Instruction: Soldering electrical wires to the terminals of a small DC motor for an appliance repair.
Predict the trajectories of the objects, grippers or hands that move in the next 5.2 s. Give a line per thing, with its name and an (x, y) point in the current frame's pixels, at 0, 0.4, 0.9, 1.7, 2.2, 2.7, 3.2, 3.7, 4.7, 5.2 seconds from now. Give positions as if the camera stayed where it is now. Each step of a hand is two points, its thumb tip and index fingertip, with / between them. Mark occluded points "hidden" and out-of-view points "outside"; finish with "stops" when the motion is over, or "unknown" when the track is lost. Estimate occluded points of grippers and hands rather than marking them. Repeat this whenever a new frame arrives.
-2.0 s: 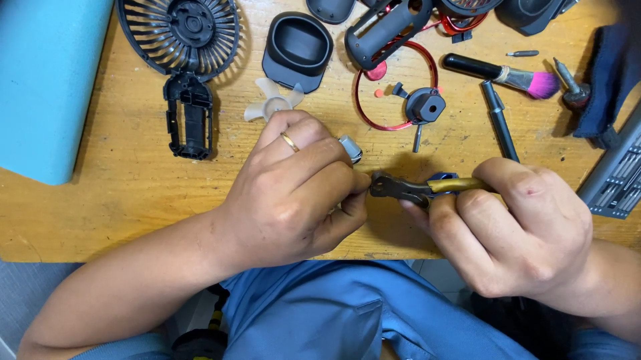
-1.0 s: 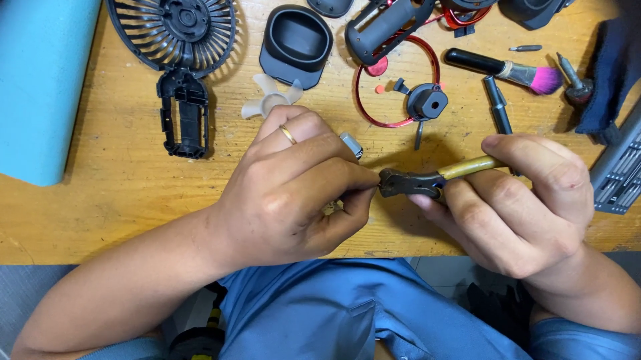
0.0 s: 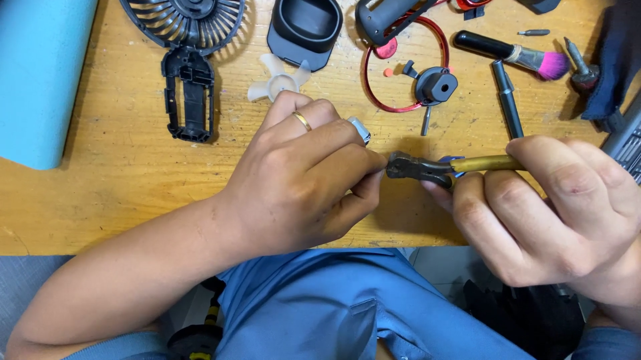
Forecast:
yellow-handled cutting pliers: (440, 169) (439, 170) (441, 170) (437, 172) (441, 170) (438, 173) (434, 176) (433, 177) stops
left hand: (381, 157)/(366, 167) (380, 160)/(366, 172) (382, 160)/(367, 172) (381, 157)/(356, 179) (387, 160)/(357, 178) (383, 161)/(364, 176) (371, 157)/(354, 182) (373, 160)/(351, 183) (377, 159)/(340, 186) (376, 158)/(343, 187)
right hand: (427, 184)/(481, 183) (426, 179)/(475, 182) (427, 178)/(476, 180) (425, 179)/(466, 183) (428, 178)/(470, 187) (423, 181)/(464, 185) (420, 182)/(461, 188) (419, 186)/(459, 190) (417, 188)/(457, 188) (413, 187)/(447, 182)

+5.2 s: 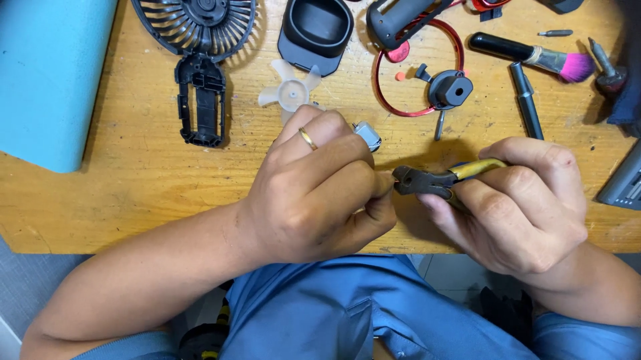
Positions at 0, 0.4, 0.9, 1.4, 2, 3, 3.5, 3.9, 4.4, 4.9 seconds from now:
yellow-handled cutting pliers: (442, 181) (447, 171) (444, 180) (431, 189) (423, 197) (425, 201) (425, 201) (429, 195) (433, 186) (435, 186)
thin red wire: hidden (397, 174) (390, 183) (373, 195) (367, 202) (368, 207) (371, 206) (385, 202) (406, 197) (405, 197)
small silver DC motor: (368, 137) (382, 139) (390, 143) (385, 143) (382, 145) (378, 141) stops
left hand: (386, 164)/(351, 192) (390, 172)/(375, 186) (382, 184)/(367, 196) (375, 197)/(362, 204) (367, 210)/(358, 208) (369, 216)/(363, 215) (371, 211)/(365, 213) (374, 200)/(366, 209) (391, 183)/(368, 202) (398, 189)/(372, 199)
right hand: (425, 192)/(461, 187) (432, 185)/(467, 176) (432, 189)/(473, 188) (425, 201)/(461, 195) (416, 206)/(452, 203) (412, 204)/(454, 204) (409, 211)/(441, 177) (414, 202)/(463, 204) (418, 197)/(464, 195) (420, 197)/(466, 196)

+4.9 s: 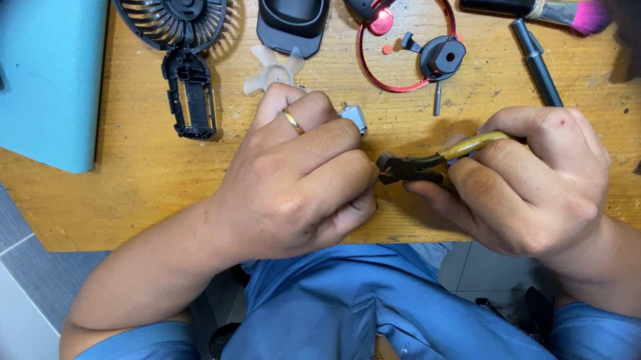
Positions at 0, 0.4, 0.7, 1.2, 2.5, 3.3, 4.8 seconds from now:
yellow-handled cutting pliers: (429, 166) (428, 167) (430, 166) (429, 167) (433, 168) (415, 176) (420, 178)
thin red wire: (383, 173) (383, 173) (384, 173) hidden (381, 180) (342, 186) (342, 189)
left hand: (374, 165)/(349, 178) (376, 167)/(348, 180) (377, 167)/(348, 180) (375, 165)/(347, 178) (361, 167)/(346, 185) (350, 196)/(333, 197) (349, 197)/(331, 197)
right hand: (413, 179)/(465, 175) (413, 178)/(466, 177) (412, 179)/(465, 175) (414, 175)/(465, 174) (418, 178)/(464, 172) (401, 186)/(448, 177) (407, 181)/(454, 180)

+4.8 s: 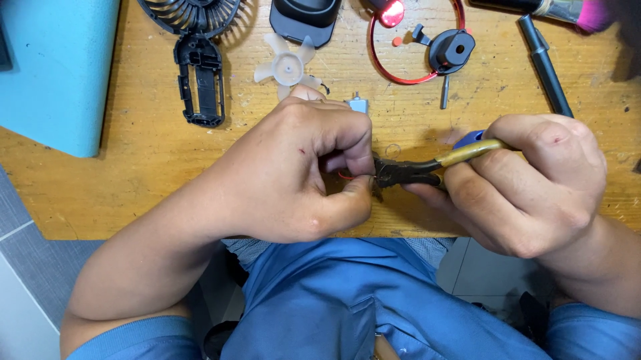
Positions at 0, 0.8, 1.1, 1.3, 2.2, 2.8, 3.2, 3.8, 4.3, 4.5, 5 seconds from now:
yellow-handled cutting pliers: (426, 171) (429, 183) (429, 183) (430, 185) (431, 186) (462, 141) (457, 147) (449, 159) (457, 166) (458, 168) (464, 168)
thin red wire: (351, 178) (375, 196) (376, 198) (377, 200) (381, 208) (404, 147) (410, 149) (413, 155) (415, 164) stops
small silver DC motor: (358, 107) (353, 110) (354, 111) (354, 111) (356, 116) (369, 105) (378, 98) (378, 98) (383, 100) (386, 100) (389, 99)
left hand: (357, 186)/(340, 185) (359, 200)/(342, 200) (359, 201)/(344, 204) (359, 203)/(344, 204) (364, 207)/(344, 207) (395, 143)/(385, 145) (402, 144)/(391, 150) (409, 165)/(392, 163) (411, 174)/(397, 166) (411, 174)/(397, 168) (418, 163)/(419, 151)
right hand: (413, 174)/(458, 173) (411, 195)/(457, 182) (413, 198)/(455, 184) (414, 197)/(456, 185) (418, 203)/(454, 183) (443, 162)/(495, 156) (444, 164)/(502, 166) (441, 171)/(498, 174) (446, 172)/(511, 193) (446, 175)/(506, 190) (450, 173)/(502, 180)

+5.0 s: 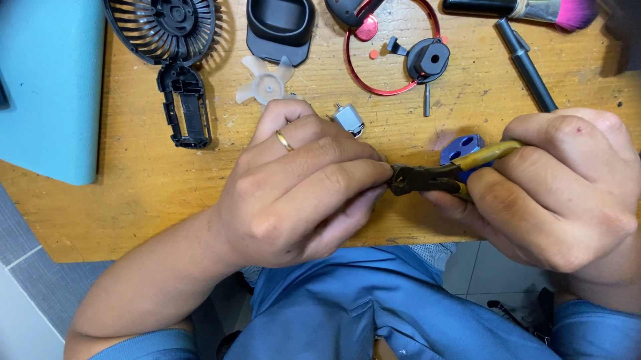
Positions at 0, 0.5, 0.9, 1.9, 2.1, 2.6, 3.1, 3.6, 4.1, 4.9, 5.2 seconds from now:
yellow-handled cutting pliers: (445, 176) (447, 169) (442, 169) (439, 167) (438, 168) (443, 175) (456, 163) (438, 169) (444, 165) (434, 169) (430, 170)
left hand: (383, 180)/(385, 167) (377, 174)/(372, 169) (372, 173)/(369, 174) (375, 171)/(363, 170) (374, 170)/(362, 171) (368, 172)/(369, 179) (365, 170)/(366, 165) (375, 165)/(364, 167) (376, 176)/(379, 166) (371, 178)/(364, 175) (371, 177)/(361, 178)
right hand: (430, 182)/(483, 186) (432, 172)/(488, 183) (429, 176)/(489, 192) (422, 165)/(478, 178) (424, 166)/(478, 179) (431, 174)/(485, 188) (442, 166)/(498, 174) (422, 172)/(486, 187) (432, 163)/(489, 181) (416, 172)/(482, 187) (415, 175)/(481, 190)

